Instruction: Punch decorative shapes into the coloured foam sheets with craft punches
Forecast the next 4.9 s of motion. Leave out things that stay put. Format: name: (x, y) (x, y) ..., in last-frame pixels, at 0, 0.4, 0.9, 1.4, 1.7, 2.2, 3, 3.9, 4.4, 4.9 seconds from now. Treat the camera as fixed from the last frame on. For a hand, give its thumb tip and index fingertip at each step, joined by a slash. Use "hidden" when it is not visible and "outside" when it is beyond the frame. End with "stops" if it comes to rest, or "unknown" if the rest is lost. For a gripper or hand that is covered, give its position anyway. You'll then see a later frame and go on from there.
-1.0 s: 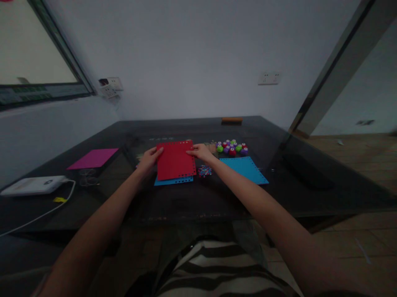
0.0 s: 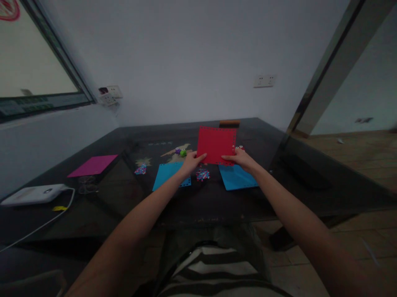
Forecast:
left hand: (207, 154)/(207, 157) (204, 157)/(204, 159) (203, 157)/(204, 159) (204, 158)/(204, 159) (203, 157)/(204, 159) (192, 153)/(193, 155) (187, 157)/(189, 153) (182, 152)/(184, 149) (179, 153)/(176, 150) (182, 152)/(178, 152)

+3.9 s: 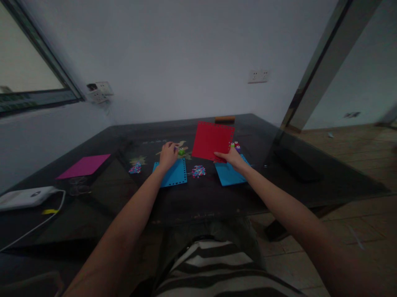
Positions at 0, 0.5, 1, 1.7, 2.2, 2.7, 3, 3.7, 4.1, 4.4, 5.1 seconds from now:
red foam sheet: (213, 142) (213, 142) (212, 141) (214, 138) (215, 136) (216, 133) (216, 133) (212, 137) stops
purple craft punch: hidden (174, 149) (173, 149) (191, 151) (200, 156) stops
left hand: (178, 150)/(179, 146) (174, 151)/(171, 147) (177, 150)/(173, 150) (193, 154)/(192, 148) (201, 157)/(201, 154) (206, 161)/(203, 155) (205, 160)/(203, 156) (204, 159)/(202, 158) stops

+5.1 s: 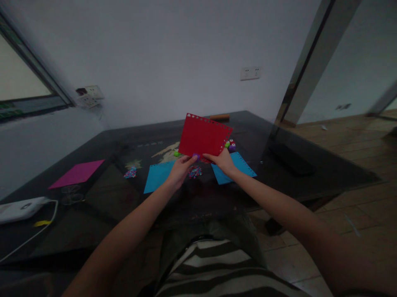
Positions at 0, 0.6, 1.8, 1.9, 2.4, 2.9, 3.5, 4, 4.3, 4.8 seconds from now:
red foam sheet: (205, 138) (204, 138) (204, 137) (204, 137) (203, 137) (203, 137) (203, 137) (203, 137) (202, 139) (201, 146)
right hand: (202, 154)/(205, 144) (202, 154)/(205, 145) (201, 155)/(205, 144) (202, 155)/(204, 144) (201, 155)/(204, 144) (201, 155)/(203, 147) (202, 153)/(203, 149) (202, 154)/(204, 147) (203, 153)/(204, 146) (204, 150)/(202, 151)

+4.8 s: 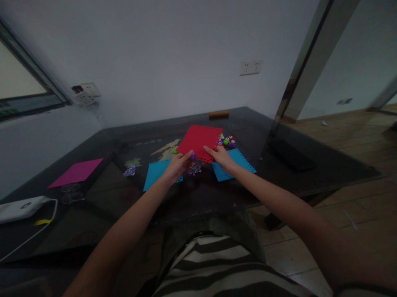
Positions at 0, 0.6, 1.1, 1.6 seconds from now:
red foam sheet: (200, 143) (199, 138) (191, 135) (198, 136)
purple craft punch: (193, 156) (194, 157) (198, 153) (202, 154)
right hand: (203, 147)/(201, 148) (205, 146)/(204, 145) (196, 157)/(200, 151) (202, 157)/(201, 152)

